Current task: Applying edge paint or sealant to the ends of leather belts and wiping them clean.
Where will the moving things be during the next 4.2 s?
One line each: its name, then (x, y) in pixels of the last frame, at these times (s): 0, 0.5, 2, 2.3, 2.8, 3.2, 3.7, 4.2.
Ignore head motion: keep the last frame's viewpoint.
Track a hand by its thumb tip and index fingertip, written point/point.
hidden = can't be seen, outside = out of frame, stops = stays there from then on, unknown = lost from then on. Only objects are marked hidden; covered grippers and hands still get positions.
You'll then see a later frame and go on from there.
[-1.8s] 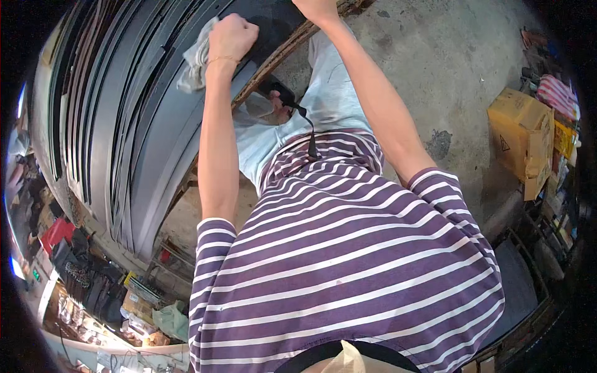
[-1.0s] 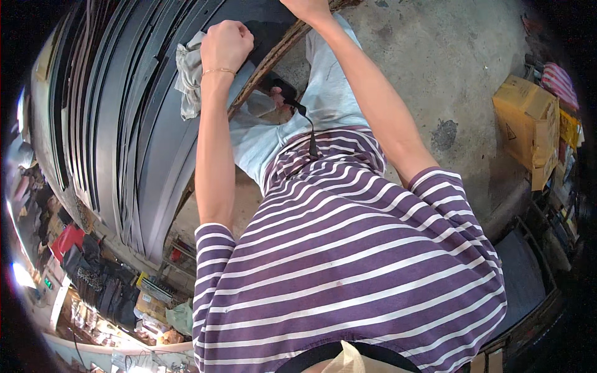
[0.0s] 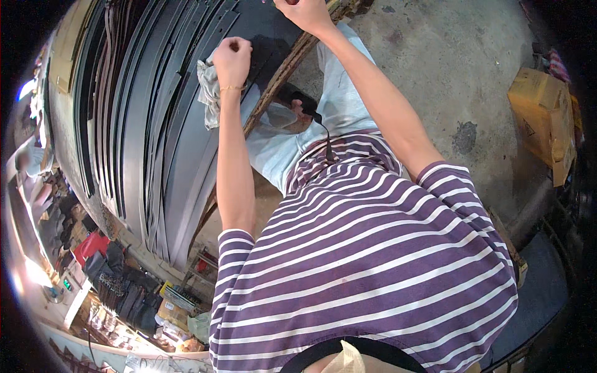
small dark applicator tool: (266, 2) (267, 1) outside outside (266, 0) (278, 20) (269, 32) (267, 38)
left hand: (249, 39)/(248, 44) (260, 43)/(253, 45) (234, 41)/(233, 45) (260, 42)/(251, 42) (258, 44)/(255, 43) (258, 50)/(254, 41) (262, 47)/(257, 47) (262, 52)/(257, 53)
right hand: outside outside (272, 2)/outside outside (272, 2)/outside (285, 22)/(285, 20) (277, 33)/(277, 30) (274, 38)/(274, 33)

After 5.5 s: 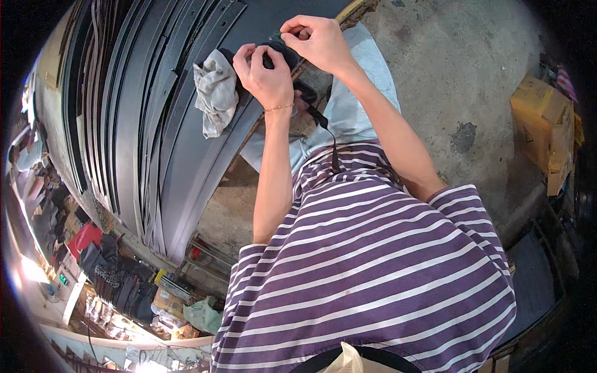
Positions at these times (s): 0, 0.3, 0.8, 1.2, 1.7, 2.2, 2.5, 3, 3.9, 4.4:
crumpled grey rag: (215, 92) (215, 92) (215, 92) (215, 92) (215, 79) (216, 77) (216, 77) (274, 12) (356, 21) (253, 18)
small dark applicator tool: (276, 37) (275, 40) (275, 40) (274, 36) (278, 34) (277, 34) (276, 33) (362, 9) (385, 4) outside
left hand: (269, 48)/(265, 47) (271, 48)/(267, 48) (269, 48)/(267, 49) (253, 57)/(249, 54) (227, 89)/(210, 85) (226, 88)/(210, 84) (226, 88)/(214, 88) (308, 33)/(289, 14) (330, 13)/outside (257, 34)/(251, 26)
right hand: (283, 37)/(284, 31) (284, 38)/(283, 31) (284, 39)/(283, 32) (281, 35)/(281, 28) (284, 29)/(285, 27) (286, 30)/(288, 28) (286, 30)/(288, 27) (371, 9)/(367, 2) (390, 7)/(388, 2) outside

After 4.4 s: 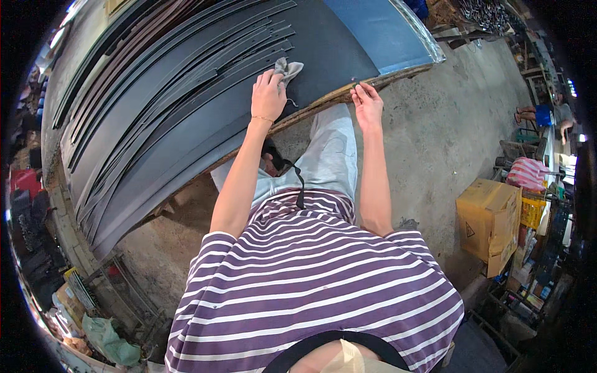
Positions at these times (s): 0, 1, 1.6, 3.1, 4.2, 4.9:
crumpled grey rag: (285, 71) hidden (288, 69) (251, 81) stops
small dark applicator tool: (355, 83) (356, 81) (363, 85) (368, 97) (285, 78) hidden
right hand: (358, 86)/(359, 83) (361, 83)/(361, 79) (362, 88)/(369, 91) (375, 100)/(371, 98) (292, 71)/(293, 70) (308, 61)/(307, 61)

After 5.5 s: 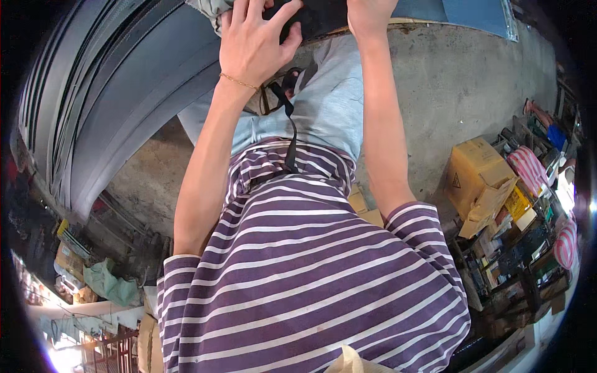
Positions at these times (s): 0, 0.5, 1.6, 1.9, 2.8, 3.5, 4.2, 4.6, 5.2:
crumpled grey rag: (210, 9) (210, 9) (210, 9) (210, 9) (210, 9) (225, 7) (230, 9) stops
small dark applicator tool: hidden hidden hidden hidden outside outside stops
left hand: (294, 27)/(297, 4) (293, 26)/(294, 4) (294, 3)/outside (295, 4)/outside (295, 8)/(292, 5) (256, 30)/(248, 13) stops

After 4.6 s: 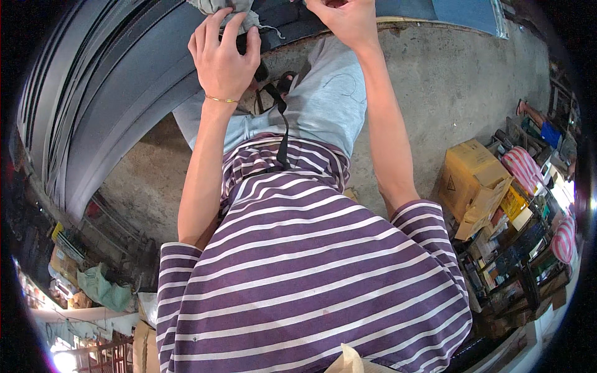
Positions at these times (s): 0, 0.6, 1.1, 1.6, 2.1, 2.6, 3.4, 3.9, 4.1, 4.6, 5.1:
crumpled grey rag: (229, 6) (229, 4) (229, 3) outside outside outside outside outside (237, 2) outside outside
small dark applicator tool: (295, 2) (295, 1) outside outside outside outside outside stops

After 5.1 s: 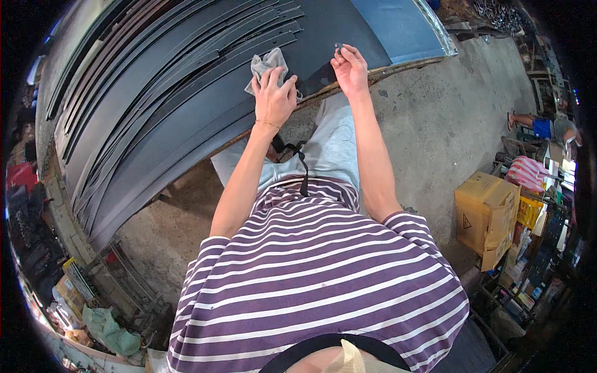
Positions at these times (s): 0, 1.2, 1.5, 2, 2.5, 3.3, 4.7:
crumpled grey rag: (269, 66) (282, 67) (262, 62) (268, 65) stops
left hand: (292, 86)/(296, 77) (297, 88)/(298, 75) (281, 76)/(275, 62) (297, 85)/(295, 79) stops

